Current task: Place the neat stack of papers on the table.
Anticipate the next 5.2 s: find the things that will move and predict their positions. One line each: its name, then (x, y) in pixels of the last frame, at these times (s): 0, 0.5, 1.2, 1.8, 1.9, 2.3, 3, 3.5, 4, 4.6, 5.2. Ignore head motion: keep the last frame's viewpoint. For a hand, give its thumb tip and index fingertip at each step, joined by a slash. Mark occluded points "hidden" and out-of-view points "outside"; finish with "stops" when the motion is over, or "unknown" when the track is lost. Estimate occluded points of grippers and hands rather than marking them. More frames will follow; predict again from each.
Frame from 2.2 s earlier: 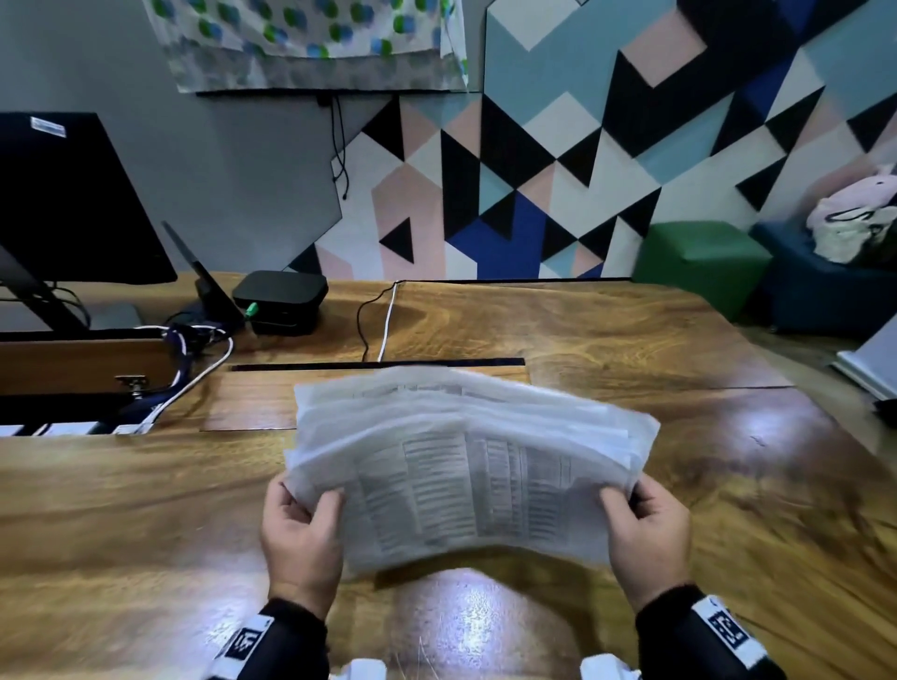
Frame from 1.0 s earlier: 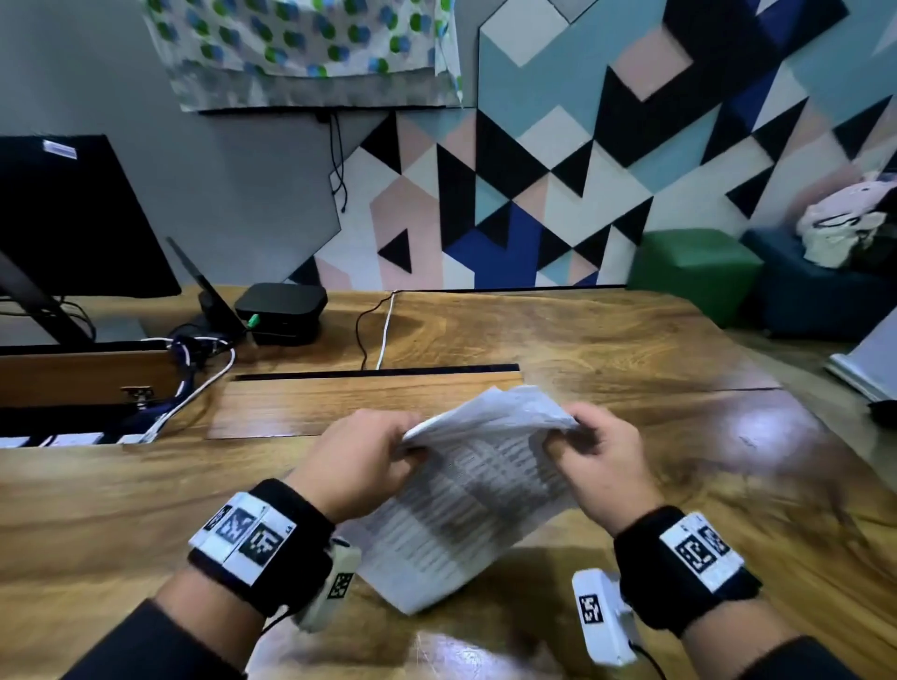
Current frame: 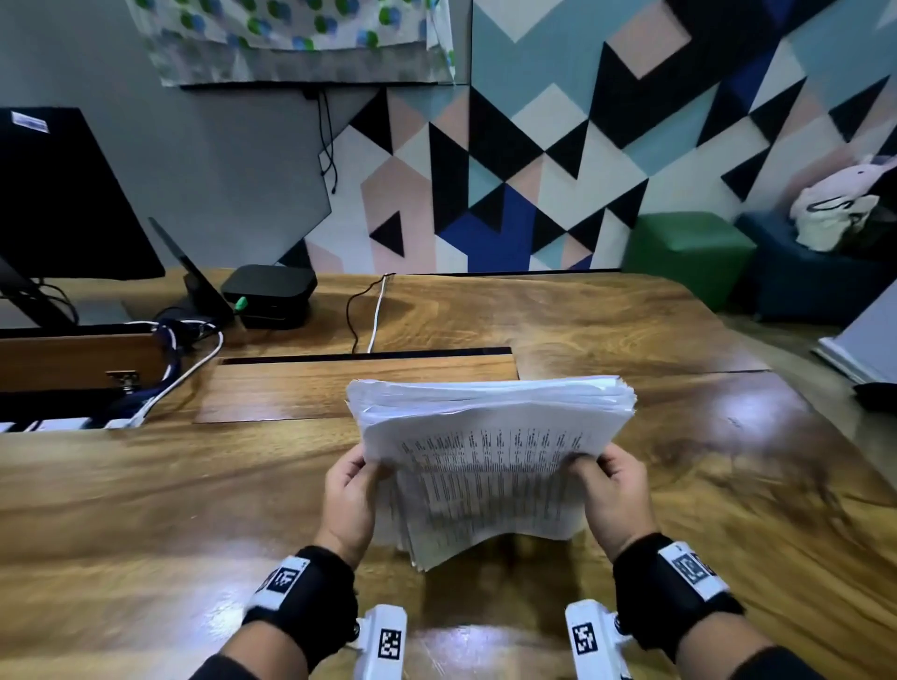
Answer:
stack of printed papers: (488, 467) (490, 459) (494, 521) (583, 543) (596, 492) (511, 559) (490, 387) (478, 411) (484, 419) (478, 449) (464, 485)
single printed sheet: hidden hidden hidden (474, 462) (507, 523) hidden hidden hidden hidden hidden hidden
left hand: (388, 461)/(401, 461) (387, 466)/(405, 462) (390, 457)/(402, 474) (403, 428)/(412, 430) (434, 488)/(430, 495) (439, 524)/(429, 538) (421, 417)/(420, 403) (410, 431)/(405, 421) (412, 433)/(407, 417) (428, 466)/(423, 454) (406, 493)/(410, 482)
right hand: (564, 453)/(559, 460) (561, 462)/(560, 465) (557, 474)/(547, 477) (584, 526)/(576, 539) (572, 527)/(566, 538) (566, 508)/(552, 526) (558, 404)/(560, 390) (550, 428)/(544, 421) (553, 431)/(552, 420) (544, 471)/(537, 464) (529, 523)/(520, 503)

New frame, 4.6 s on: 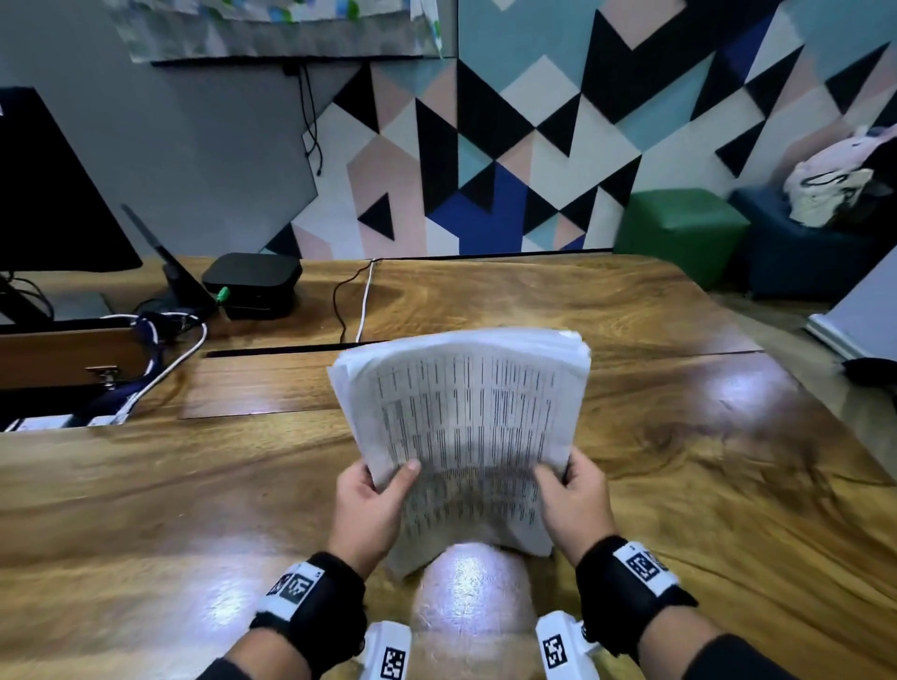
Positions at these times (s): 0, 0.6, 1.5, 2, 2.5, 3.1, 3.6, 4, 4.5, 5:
stack of printed papers: (467, 442) (453, 477) (464, 482) (462, 482) (456, 476) (467, 426) (472, 445) (472, 444) (465, 445) (474, 433)
left hand: (415, 461)/(411, 449) (395, 488)/(399, 476) (338, 484)/(344, 467) (332, 475)/(337, 454) (343, 494)/(347, 481) (409, 404)/(414, 382) (388, 440)/(393, 426) (373, 418)/(384, 391) (378, 447)/(387, 428) (388, 474)/(395, 478)
right hand: (534, 462)/(526, 455) (520, 514)/(511, 494) (591, 469)/(585, 471) (583, 461)/(575, 459) (561, 491)/(560, 490) (547, 368)/(553, 363) (548, 421)/(544, 413) (554, 407)/(550, 392) (545, 434)/(531, 413) (545, 462)/(535, 457)

